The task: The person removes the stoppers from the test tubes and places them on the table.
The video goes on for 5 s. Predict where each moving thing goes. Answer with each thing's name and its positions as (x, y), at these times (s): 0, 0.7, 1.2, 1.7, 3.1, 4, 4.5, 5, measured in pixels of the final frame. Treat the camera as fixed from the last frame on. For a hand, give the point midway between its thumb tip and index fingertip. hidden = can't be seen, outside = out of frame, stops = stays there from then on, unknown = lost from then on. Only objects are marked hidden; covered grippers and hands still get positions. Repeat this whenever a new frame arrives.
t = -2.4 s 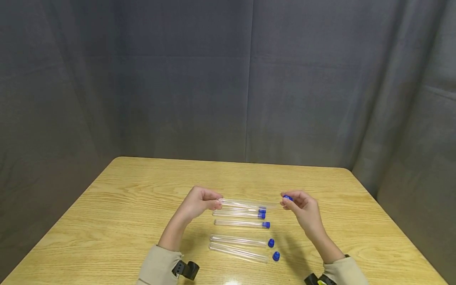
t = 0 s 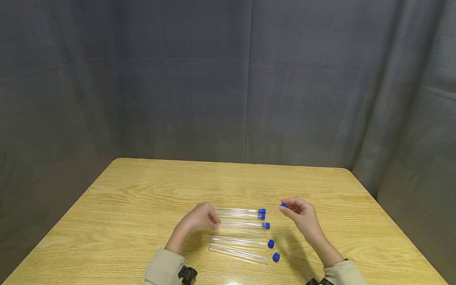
blue stopper: (284, 205) (284, 206) (283, 207) (279, 211) (272, 235) stops
left hand: (220, 221) (217, 225) (215, 227) (214, 224) (215, 221) (221, 210) (222, 209) (222, 215)
right hand: (279, 202) (279, 203) (279, 203) (275, 207) (270, 230) (270, 212) stops

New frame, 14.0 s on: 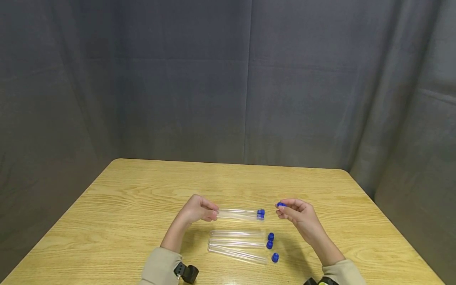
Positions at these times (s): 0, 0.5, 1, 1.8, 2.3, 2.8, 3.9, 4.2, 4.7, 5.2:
clear test tube: (240, 215) (239, 220) (239, 224) (240, 228) stops
blue stopper: (281, 205) (281, 205) (281, 206) (279, 206) (279, 208) (280, 209) (275, 212) (273, 214) (271, 223) (270, 227)
left hand: (219, 207) (220, 210) (220, 215) (217, 221) (216, 223) (216, 223) (216, 217) (216, 216) stops
right hand: (277, 202) (277, 202) (277, 202) (276, 203) (276, 205) (276, 206) (271, 208) (271, 210) (269, 219) (267, 223)

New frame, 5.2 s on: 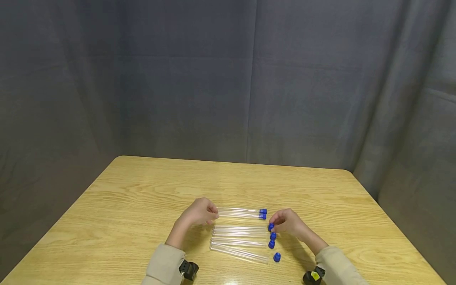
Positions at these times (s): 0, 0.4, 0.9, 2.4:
left hand: (220, 211) (219, 210) (218, 208) (216, 201)
right hand: (269, 222) (270, 223) (269, 221) (269, 208)

